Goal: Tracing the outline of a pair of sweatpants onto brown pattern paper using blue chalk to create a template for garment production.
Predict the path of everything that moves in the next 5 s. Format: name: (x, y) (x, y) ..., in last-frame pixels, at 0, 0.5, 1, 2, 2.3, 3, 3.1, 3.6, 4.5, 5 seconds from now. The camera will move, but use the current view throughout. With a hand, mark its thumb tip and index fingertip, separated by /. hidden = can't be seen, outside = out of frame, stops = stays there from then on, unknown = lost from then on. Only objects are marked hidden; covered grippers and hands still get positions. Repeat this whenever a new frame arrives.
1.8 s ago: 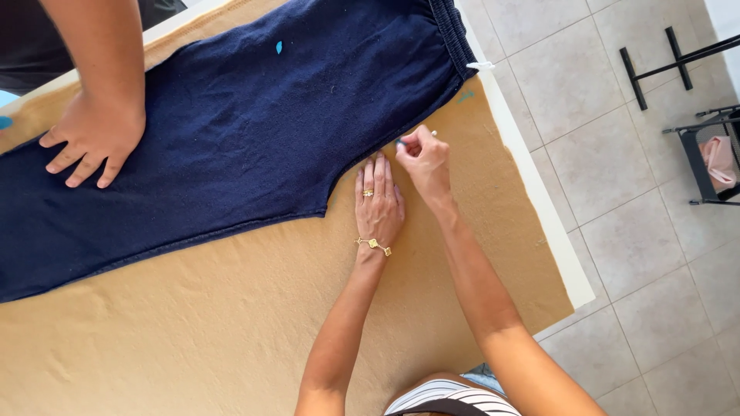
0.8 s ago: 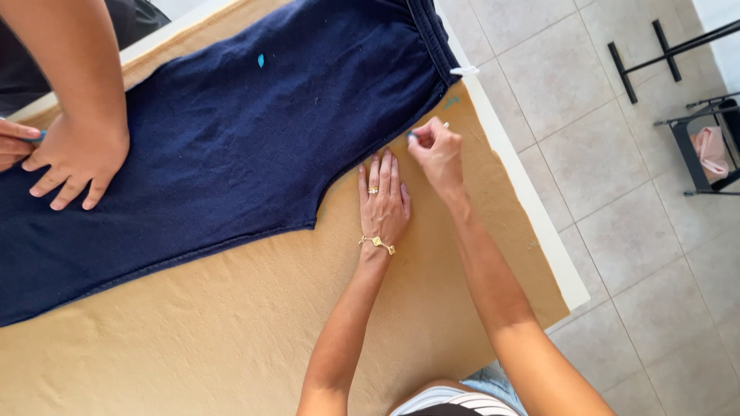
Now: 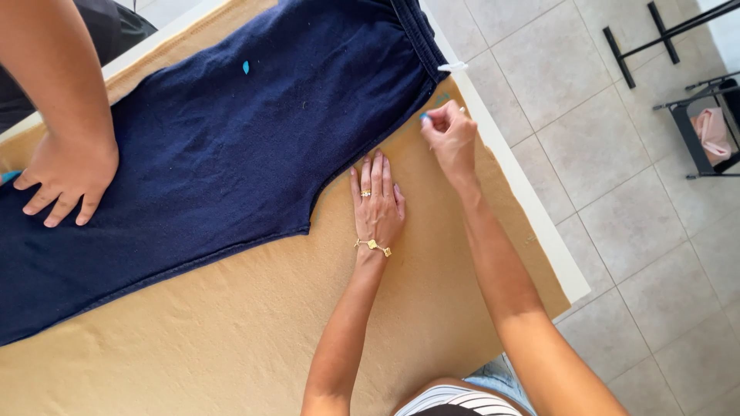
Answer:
small blue chalk piece: (424, 118) (459, 98) (323, 223) (325, 244) (338, 215) (316, 241) (310, 241) (299, 246) (277, 250) (274, 249)
left hand: (395, 188)/(386, 155) (395, 187)/(387, 158) (309, 203)/(312, 186) (328, 201)/(324, 177) (318, 224)/(306, 203) (343, 266)/(331, 246) (344, 266)/(332, 247) (340, 271)/(331, 252) (327, 269)/(319, 251) (328, 270)/(324, 253)
right hand: (425, 121)/(428, 118) (457, 102)/(460, 103) (330, 223)/(330, 218) (328, 243)/(327, 240) (343, 220)/(342, 215) (322, 239)/(320, 242) (317, 240)/(316, 243) (304, 247)/(308, 247) (282, 248)/(286, 248) (274, 250)/(281, 249)

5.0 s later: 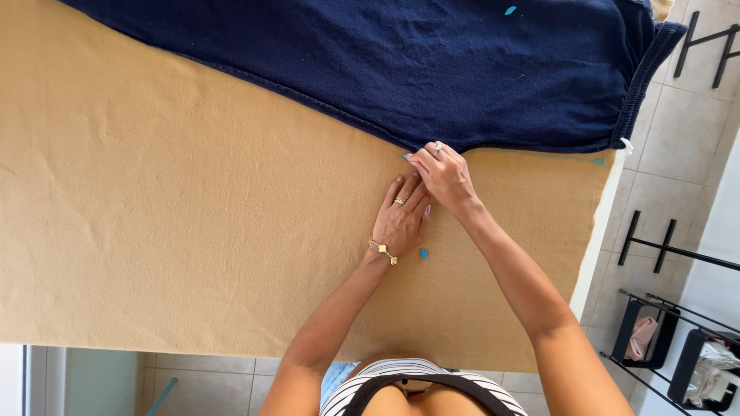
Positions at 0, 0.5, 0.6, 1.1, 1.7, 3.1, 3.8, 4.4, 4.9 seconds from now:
small blue chalk piece: (407, 156) (396, 148) (391, 149) (380, 144) (371, 135) (339, 118) (314, 116) (302, 104) (283, 102)
left hand: (428, 207)/(434, 191) (422, 203)/(429, 188) (414, 196)/(421, 179) (416, 198)/(420, 181) (412, 196)/(416, 176) (361, 173)/(367, 154) (348, 165)/(354, 158) (333, 160)/(338, 149) (325, 159)/(330, 152)
right hand: (408, 157)/(413, 161) (400, 151)/(403, 150) (397, 152)/(400, 151) (381, 146)/(387, 146) (373, 137)/(371, 127) (343, 125)/(344, 119) (319, 119)/(323, 118) (306, 110)/(307, 103) (290, 108)/(291, 105)

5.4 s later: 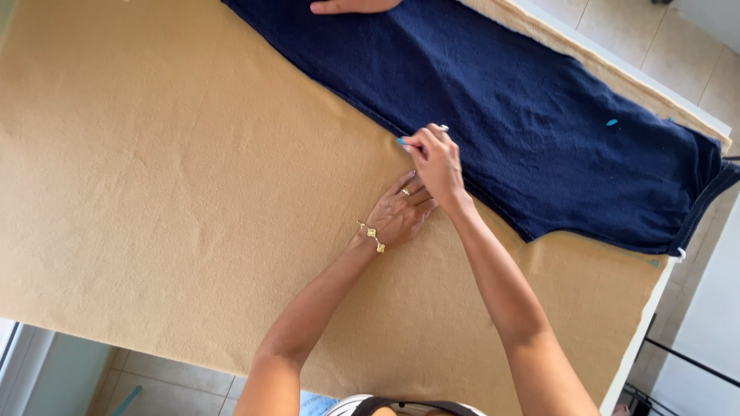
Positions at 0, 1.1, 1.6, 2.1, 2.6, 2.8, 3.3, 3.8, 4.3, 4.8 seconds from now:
small blue chalk piece: (400, 141) (374, 130) (378, 129) (369, 124) (364, 108) (352, 112) (345, 106) (343, 91) (328, 92) (307, 78)
left hand: (429, 212)/(436, 206) (410, 192)/(414, 186) (385, 169)/(394, 157) (386, 170)/(390, 165) (372, 165)/(381, 149) (358, 152)/(368, 142) (357, 152)/(358, 153) (352, 148)/(355, 144) (339, 136)/(343, 128) (344, 144)/(349, 134)
right hand: (407, 148)/(411, 144) (377, 134)/(380, 130) (381, 134)/(382, 128) (371, 126)/(375, 123) (367, 115)/(369, 108) (357, 118)/(358, 111) (347, 111)/(351, 107) (345, 98)/(348, 92) (333, 98)/(336, 94) (314, 84)/(315, 80)

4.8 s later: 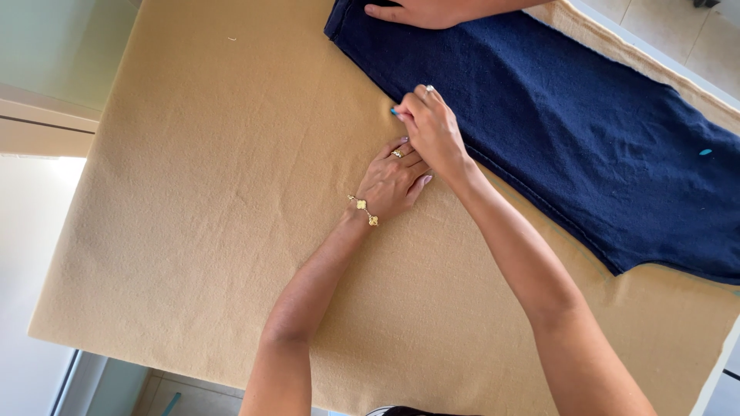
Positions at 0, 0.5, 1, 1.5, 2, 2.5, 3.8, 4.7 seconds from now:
small blue chalk piece: (394, 112) (398, 112) (379, 105) (366, 86) (374, 96) (355, 80) (340, 72) (324, 58)
left hand: (430, 178)/(433, 167) (409, 161)/(417, 146) (407, 160)/(407, 154) (409, 163)/(409, 156) (396, 147)/(395, 136) (396, 147)/(393, 138) (395, 143)/(390, 123) (394, 148)/(390, 116)
right hand: (400, 118)/(404, 114) (402, 118)/(403, 110) (385, 110)/(389, 105) (373, 92)/(375, 87) (378, 102)/(380, 95) (360, 86)/(362, 80) (343, 74)/(345, 68) (330, 65)/(331, 59)

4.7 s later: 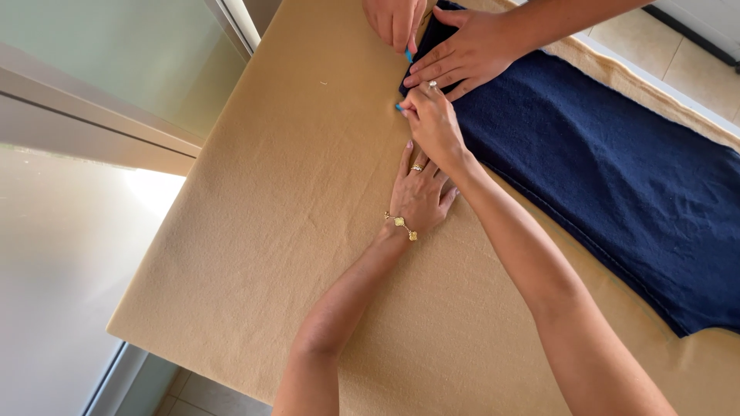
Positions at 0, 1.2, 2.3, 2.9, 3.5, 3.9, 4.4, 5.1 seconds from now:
small blue chalk piece: (399, 107) outside outside outside outside outside outside outside
left hand: (454, 191)/(453, 162) (466, 228)/(469, 200) unknown
right hand: (403, 114)/(405, 109) outside outside outside outside outside outside outside

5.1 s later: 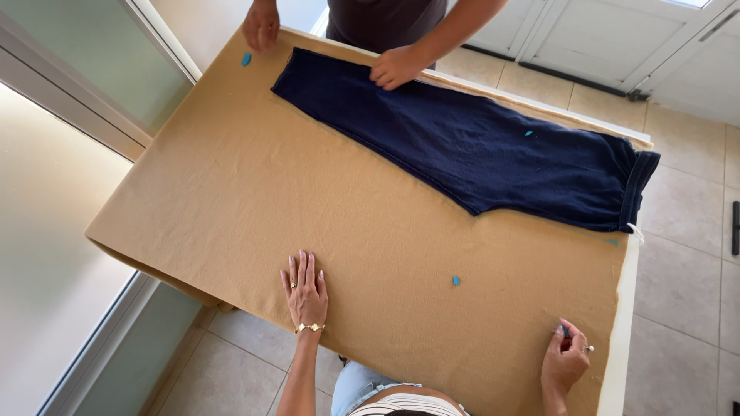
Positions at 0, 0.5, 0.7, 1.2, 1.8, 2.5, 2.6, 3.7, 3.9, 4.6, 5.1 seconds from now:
small blue chalk piece: (564, 332) (556, 314) (504, 285) (473, 287) stops
right hand: (563, 328)/(563, 320) (554, 310)/(552, 304) (500, 286)/(504, 277) (472, 283)/(469, 280) stops

